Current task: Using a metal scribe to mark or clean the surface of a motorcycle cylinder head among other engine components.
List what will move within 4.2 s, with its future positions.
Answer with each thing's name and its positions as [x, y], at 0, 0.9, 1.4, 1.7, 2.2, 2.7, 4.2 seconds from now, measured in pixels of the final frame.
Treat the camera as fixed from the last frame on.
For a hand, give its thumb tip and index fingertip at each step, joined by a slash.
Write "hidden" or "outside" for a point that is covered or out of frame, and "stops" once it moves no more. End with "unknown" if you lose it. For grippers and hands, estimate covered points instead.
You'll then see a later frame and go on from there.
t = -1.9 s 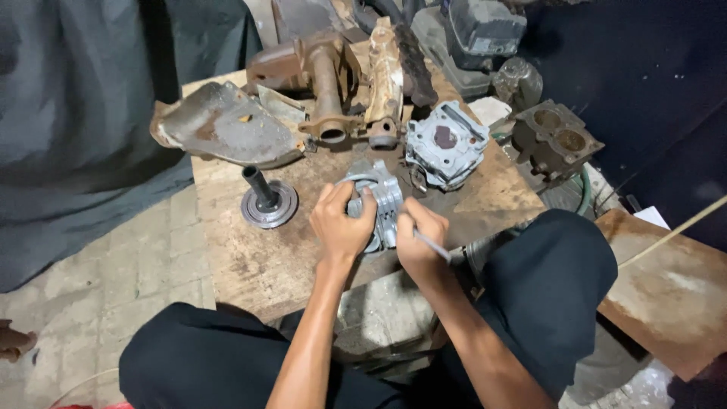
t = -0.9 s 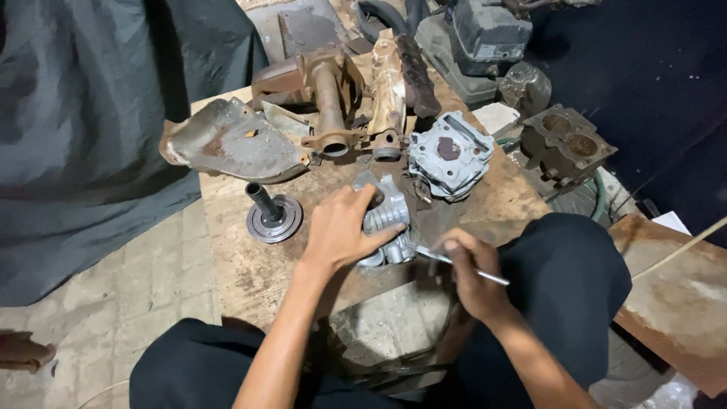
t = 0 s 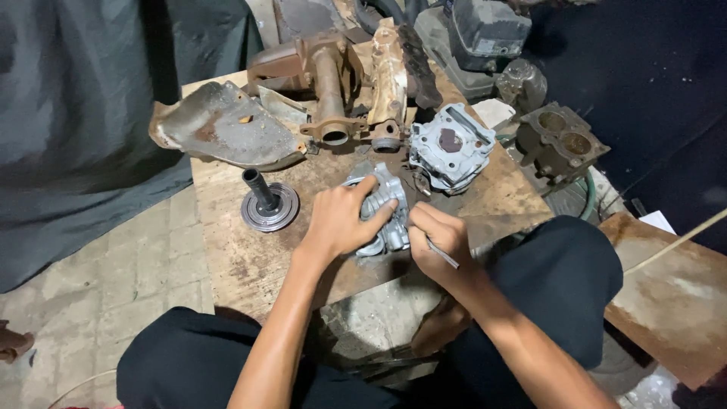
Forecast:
thin metal scribe: [431, 243] [436, 269] [436, 258] [440, 270] [443, 273] [439, 271] [435, 268]
right hand: [420, 216]/[419, 240] [427, 240]/[422, 250] [422, 232]/[424, 250] [439, 244]/[425, 254] [442, 251]/[430, 262] [433, 253]/[423, 259] [427, 249]/[419, 253]

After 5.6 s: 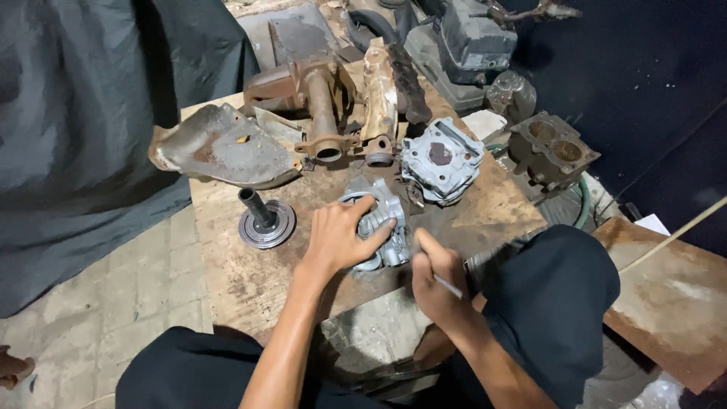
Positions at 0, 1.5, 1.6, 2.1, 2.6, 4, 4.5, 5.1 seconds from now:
thin metal scribe: [433, 275] [436, 278] [436, 253] [439, 279] [437, 270] [427, 277] [430, 280] [434, 285]
right hand: [419, 253]/[420, 266] [423, 261]/[416, 274] [420, 236]/[412, 252] [430, 247]/[427, 278] [423, 251]/[409, 248] [406, 256]/[407, 268] [413, 261]/[402, 257] [416, 262]/[413, 269]

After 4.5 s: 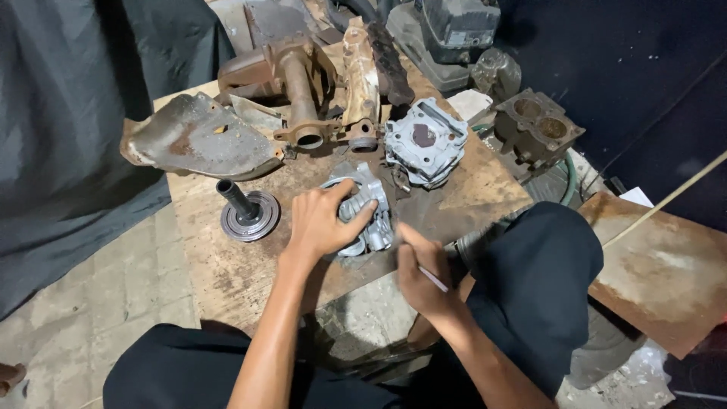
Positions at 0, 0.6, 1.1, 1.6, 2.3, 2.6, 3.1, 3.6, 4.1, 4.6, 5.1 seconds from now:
thin metal scribe: [419, 267] [423, 271] [419, 268] [460, 280] [426, 249] [428, 266] [427, 275] [411, 277] [442, 273] [425, 281] [429, 261]
right hand: [401, 248]/[391, 244] [405, 249]/[402, 256] [401, 247]/[402, 261] [442, 268]/[443, 258] [406, 226]/[408, 245] [416, 238]/[419, 258] [416, 246]/[414, 267] [399, 258]/[395, 269] [421, 256]/[425, 254] [409, 255]/[403, 266] [414, 237]/[407, 252]

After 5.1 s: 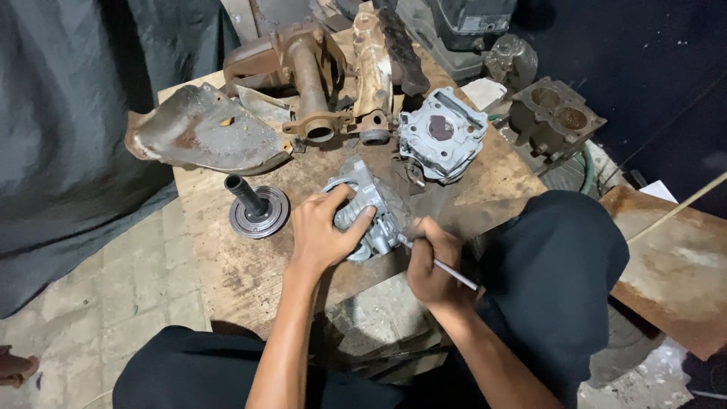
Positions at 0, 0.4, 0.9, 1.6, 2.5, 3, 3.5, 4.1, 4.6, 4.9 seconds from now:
finned silver cylinder head: [362, 212] [361, 212] [353, 209] [357, 209] [357, 209] [361, 208] [357, 208] [347, 193] [322, 164] [335, 185]
thin metal scribe: [436, 262] [433, 270] [407, 250] [441, 260] [428, 250] [429, 248] [461, 248] [495, 203] [445, 202] [441, 200]
left hand: [369, 208]/[351, 204] [373, 212]/[349, 201] [372, 209]/[349, 198] [372, 211]/[350, 198] [376, 209]/[352, 198] [377, 206]/[355, 196] [370, 209]/[351, 200] [326, 163]/[328, 183] [349, 182]/[317, 177] [362, 217]/[342, 197]
right hand: [420, 238]/[412, 253] [420, 237]/[412, 256] [383, 216]/[394, 243] [423, 233]/[411, 250] [394, 214]/[415, 241] [413, 219]/[407, 236] [429, 225]/[422, 228] [465, 179]/[455, 187] [424, 182]/[404, 178] [421, 176]/[398, 168]

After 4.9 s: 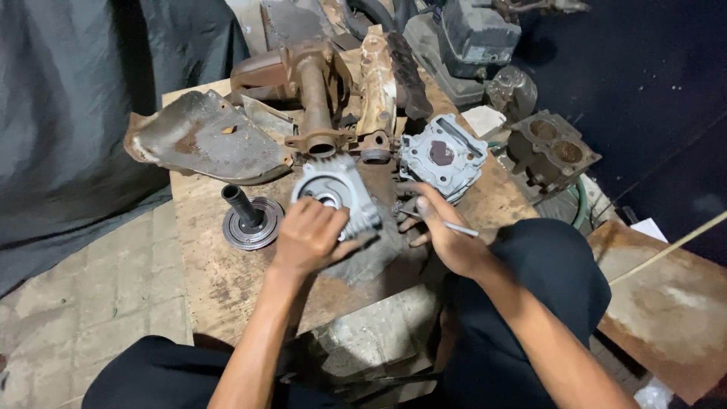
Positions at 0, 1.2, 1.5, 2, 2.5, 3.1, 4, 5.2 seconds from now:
finned silver cylinder head: [335, 200] [343, 213] [346, 214] [342, 219] [354, 248] [360, 245] stops
thin metal scribe: [441, 223] [403, 211] [402, 207] [406, 208] [437, 207] [454, 225] [440, 274] [416, 305]
left hand: [361, 234]/[341, 212] [344, 237]/[355, 232] [350, 233]/[358, 231] [354, 265]/[352, 235] [351, 229]/[336, 234] [353, 227]/[340, 225] [347, 218]/[344, 230] [360, 222]/[351, 230]
right hand: [422, 198]/[400, 187] [362, 228]/[374, 203] [367, 218]/[374, 197] [370, 220]/[374, 200] [404, 209]/[388, 205] [454, 195]/[414, 198] [423, 256]/[413, 269] [405, 281]/[405, 302]

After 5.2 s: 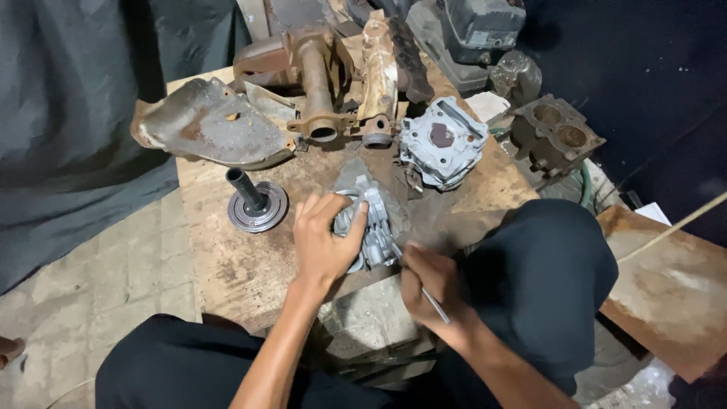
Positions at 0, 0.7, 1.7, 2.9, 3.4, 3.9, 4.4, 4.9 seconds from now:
thin metal scribe: [419, 283] [425, 277] [421, 276] [433, 264] [438, 266] [435, 268] [447, 240] [443, 257]
right hand: [409, 260]/[409, 281] [385, 254]/[414, 263] [390, 241]/[394, 259] [402, 244]/[403, 264] [421, 229]/[424, 262] [416, 229]/[411, 255] [423, 228]/[419, 243] [416, 234]/[420, 259]

